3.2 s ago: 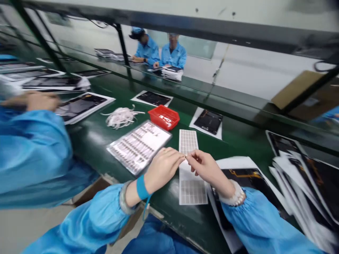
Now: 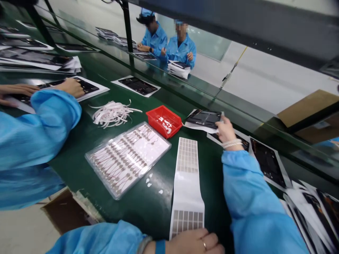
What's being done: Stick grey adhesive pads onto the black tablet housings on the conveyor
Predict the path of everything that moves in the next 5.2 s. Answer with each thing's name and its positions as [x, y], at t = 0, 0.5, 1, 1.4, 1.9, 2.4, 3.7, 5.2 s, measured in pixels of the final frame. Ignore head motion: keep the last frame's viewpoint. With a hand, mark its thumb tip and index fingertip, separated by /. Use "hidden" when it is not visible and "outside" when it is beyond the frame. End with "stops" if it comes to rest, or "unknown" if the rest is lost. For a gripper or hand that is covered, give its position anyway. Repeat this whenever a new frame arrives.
black tablet housing on white liner: [204, 118] [229, 147] stops
black tablet housing on white liner: [236, 140] [254, 233] [254, 240] stops
small grey adhesive pad: hidden hidden hidden [199, 213] [198, 216] [219, 226] [222, 238] hidden
left hand: outside [190, 223]/[190, 205] [200, 218]/[196, 211] [197, 214]/[196, 213] [200, 223]/[197, 217] [203, 233]/[199, 214] [211, 240]/[218, 242] [220, 253]/[221, 240]
right hand: [216, 121]/[218, 116] outside [219, 230]/[211, 224] [205, 219]/[204, 219] [203, 219]/[204, 223] [223, 225]/[222, 232] [227, 232]/[226, 242] [237, 229]/[235, 231]

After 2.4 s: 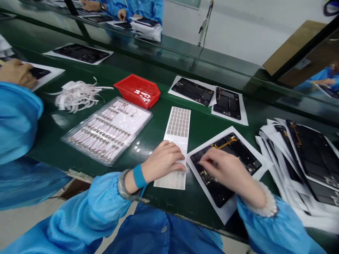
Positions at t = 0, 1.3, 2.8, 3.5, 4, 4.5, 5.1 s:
black tablet housing on white liner: [228, 103] [228, 103] [228, 103] [228, 103] [228, 103] [189, 85] [231, 150]
small grey adhesive pad: [199, 162] [206, 172] hidden hidden hidden hidden hidden
left hand: [188, 171]/[184, 161] [196, 174]/[201, 174] [204, 180]/[204, 173] [205, 180]/[208, 168] [205, 182]/[203, 172] [208, 183]/[203, 170] [182, 163]/[179, 164]
right hand: [202, 161]/[202, 166] [209, 167]/[209, 173] [218, 163]/[216, 165] [218, 164]/[216, 166] [217, 111]/[218, 116] [199, 93]/[200, 95] [239, 166]/[238, 168]

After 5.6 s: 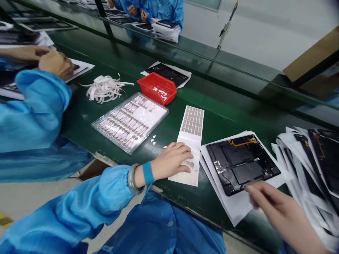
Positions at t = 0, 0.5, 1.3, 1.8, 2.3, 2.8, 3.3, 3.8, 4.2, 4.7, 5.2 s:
left hand: [191, 172]/[192, 160] [196, 162]/[190, 159] [213, 166]/[215, 165] [212, 165]/[214, 165] [213, 165]/[219, 162] [213, 166]/[218, 163] [215, 171]/[218, 163] stops
right hand: [246, 191]/[247, 200] [196, 161]/[198, 162] [223, 160]/[223, 165] [223, 159]/[222, 166] [223, 159]/[222, 165] [228, 159]/[227, 159] [232, 160]/[229, 157] stops

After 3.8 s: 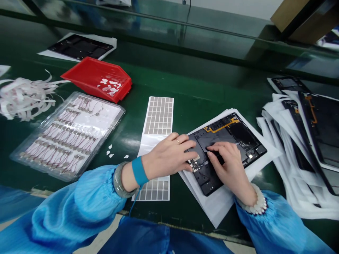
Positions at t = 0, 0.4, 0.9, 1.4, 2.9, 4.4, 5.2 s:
small wired coin motor: hidden hidden hidden hidden hidden [81, 144] [89, 136]
left hand: [192, 168]/[193, 157] [192, 168]/[196, 159] [192, 169]/[196, 160] [192, 171]/[196, 158] [186, 157]/[196, 152] [81, 152]/[88, 149] [73, 133]/[82, 131]
right hand: [210, 153]/[207, 150] [209, 153]/[207, 150] [209, 153]/[207, 150] [209, 153]/[207, 151] [209, 153]/[207, 150] [69, 144]/[88, 147] [86, 141]/[89, 142]

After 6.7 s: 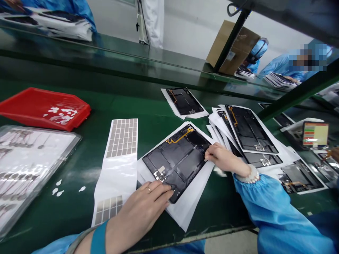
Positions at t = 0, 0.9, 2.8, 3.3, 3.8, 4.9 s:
black tablet housing on white liner: [177, 161] [177, 160] [55, 90] stops
black tablet housing on white liner: [184, 101] [184, 101] [190, 109] [191, 154] stops
white sheet of grey adhesive pads: [118, 173] [118, 173] [118, 173] [122, 172] [128, 168] [121, 174]
small grey adhesive pad: hidden hidden hidden hidden [124, 194] [164, 178]
left hand: [167, 198]/[174, 193] [158, 195]/[172, 195] [130, 228]/[143, 216] [124, 213]/[124, 194] [128, 195]/[122, 192] [161, 180]/[158, 188]
right hand: [208, 155]/[208, 161] [208, 137]/[209, 140] [201, 122]/[197, 114] [193, 181]/[193, 173] [130, 195]/[129, 193] [167, 176]/[169, 179]

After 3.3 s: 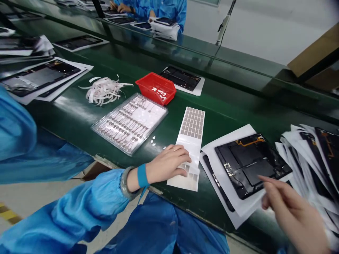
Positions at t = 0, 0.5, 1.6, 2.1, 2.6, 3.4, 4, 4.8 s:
small grey adhesive pad: hidden [193, 165] [234, 169] [234, 164] [230, 163] [230, 163] [232, 163] hidden
left hand: [189, 178]/[191, 165] [194, 167]/[189, 162] [228, 170]/[225, 175] [226, 164]/[230, 162] [222, 165]/[225, 165] [223, 167]/[226, 164] [225, 168]/[228, 164] [226, 169]/[228, 163]
right hand: [264, 188]/[257, 181] [196, 168]/[194, 166] [237, 169]/[234, 173] [237, 163]/[237, 169] [233, 161]/[233, 167] [233, 161]/[233, 168] [244, 158]/[243, 161] [237, 157]/[238, 163]

